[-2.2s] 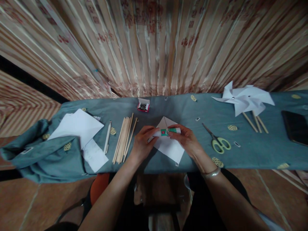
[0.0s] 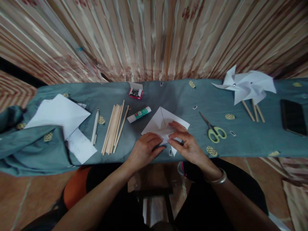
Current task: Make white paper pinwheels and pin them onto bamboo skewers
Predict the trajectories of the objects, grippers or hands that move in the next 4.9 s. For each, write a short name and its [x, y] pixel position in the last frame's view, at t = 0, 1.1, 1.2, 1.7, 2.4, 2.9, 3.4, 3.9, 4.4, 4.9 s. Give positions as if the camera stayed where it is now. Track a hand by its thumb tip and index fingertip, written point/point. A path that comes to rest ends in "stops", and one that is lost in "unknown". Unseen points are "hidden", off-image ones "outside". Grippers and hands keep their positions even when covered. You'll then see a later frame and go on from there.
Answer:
left hand: [164, 147]/[164, 143] [161, 139]/[161, 142] [162, 139]/[161, 142] [162, 138]/[161, 142] [161, 138]/[161, 142] [163, 138]/[162, 138] [164, 142]/[166, 141] [164, 142]/[165, 141] [151, 136]/[157, 136] [170, 150]/[171, 146]
right hand: [169, 140]/[168, 142] [169, 137]/[169, 139] [168, 137]/[170, 139] [169, 137]/[170, 139] [170, 137]/[165, 132] [171, 139]/[162, 131] [171, 139]/[162, 131] [178, 130]/[172, 120] [183, 131]/[182, 125] [187, 135]/[185, 130]

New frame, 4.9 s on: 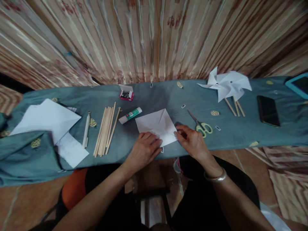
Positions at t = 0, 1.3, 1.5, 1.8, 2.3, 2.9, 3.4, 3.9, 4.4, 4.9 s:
right hand: [176, 132]/[175, 128] [168, 139]/[167, 140] [165, 136]/[163, 137] [162, 135]/[161, 136] [161, 134]/[160, 136] [161, 134]/[160, 135] [161, 134]/[159, 134] [163, 138]/[154, 133] [160, 138]/[151, 135] [171, 121]/[166, 113]

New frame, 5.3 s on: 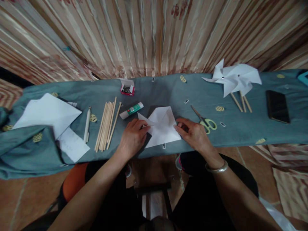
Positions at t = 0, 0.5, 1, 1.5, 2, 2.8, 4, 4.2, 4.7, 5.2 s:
left hand: [146, 131]/[151, 129] [163, 143]/[164, 141] [163, 147]/[165, 144] [164, 147]/[165, 144] [164, 147]/[167, 143] [164, 147]/[167, 143] [164, 147]/[166, 144] [165, 147]/[166, 143] [164, 146]/[167, 142] [149, 133]/[154, 131]
right hand: [176, 126]/[175, 122] [181, 127]/[175, 124] [176, 143]/[173, 138] [171, 135]/[172, 136] [168, 132]/[168, 134] [167, 132]/[168, 134] [168, 139]/[159, 129] [167, 138]/[157, 129] [177, 126]/[170, 116] [180, 121]/[178, 114]

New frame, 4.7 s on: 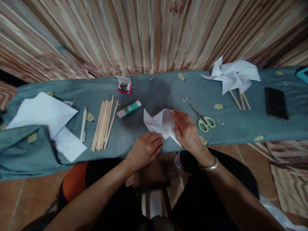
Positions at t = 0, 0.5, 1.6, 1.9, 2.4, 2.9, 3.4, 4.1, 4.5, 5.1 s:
left hand: [162, 145]/[165, 141] [146, 132]/[152, 130] [160, 144]/[162, 142] [160, 146]/[162, 144] [162, 149]/[168, 143] [163, 149]/[167, 145] [163, 149]/[167, 145] [163, 149]/[167, 145] [163, 149]/[167, 145] [166, 146]/[164, 136]
right hand: [175, 125]/[168, 115] [178, 119]/[177, 112] [180, 134]/[175, 130] [176, 133]/[174, 134] [167, 131]/[166, 132] [164, 130]/[165, 132] [164, 131]/[165, 131] [164, 131]/[162, 132] [169, 132]/[161, 132] [170, 133]/[159, 130]

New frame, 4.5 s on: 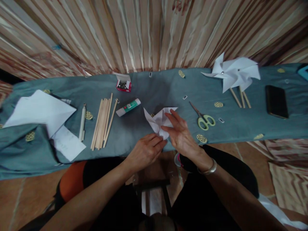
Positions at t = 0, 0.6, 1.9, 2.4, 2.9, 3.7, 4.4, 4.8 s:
white paper pinwheel sheet: [160, 124] [161, 121] [161, 121] [161, 121] [160, 121] [160, 122] [154, 127] [146, 124]
left hand: [163, 148]/[167, 144] [166, 145]/[164, 135] [166, 144]/[164, 132] [165, 143]/[164, 132] [165, 144]/[164, 132] [164, 145]/[164, 132] [146, 123]/[153, 123] [144, 127]/[148, 123]
right hand: [169, 131]/[161, 130] [170, 131]/[159, 128] [170, 131]/[160, 127] [167, 131]/[159, 127] [166, 133]/[158, 130] [167, 132]/[159, 129] [165, 132]/[156, 130] [151, 139]/[147, 126]

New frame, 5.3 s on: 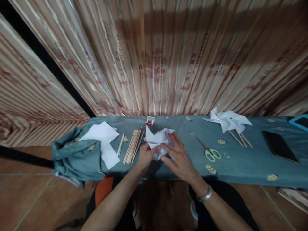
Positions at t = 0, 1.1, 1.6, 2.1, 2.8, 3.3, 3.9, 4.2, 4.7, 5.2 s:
white paper pinwheel sheet: [159, 142] [128, 128] [122, 124] [121, 123] [122, 123] [128, 124] [143, 129] [147, 130] [151, 137] [146, 171]
small metal thumbtack: hidden hidden hidden hidden hidden [165, 135] [172, 143] [170, 144] [181, 150] [203, 163]
left hand: [163, 147]/[160, 143] [132, 129]/[128, 128] [125, 125]/[122, 126] [124, 124]/[121, 123] [125, 125]/[122, 123] [131, 126]/[128, 125] [146, 131]/[143, 129] [149, 132]/[146, 129] [154, 139]/[150, 136] [152, 181]/[145, 164]
right hand: [161, 158]/[160, 146] [168, 149]/[164, 143] [156, 128]/[154, 129] [149, 123]/[148, 121] [148, 121]/[148, 122] [166, 137]/[164, 139] [174, 143]/[171, 144] [170, 144]/[168, 145] [170, 146]/[168, 148] [202, 168]/[197, 168]

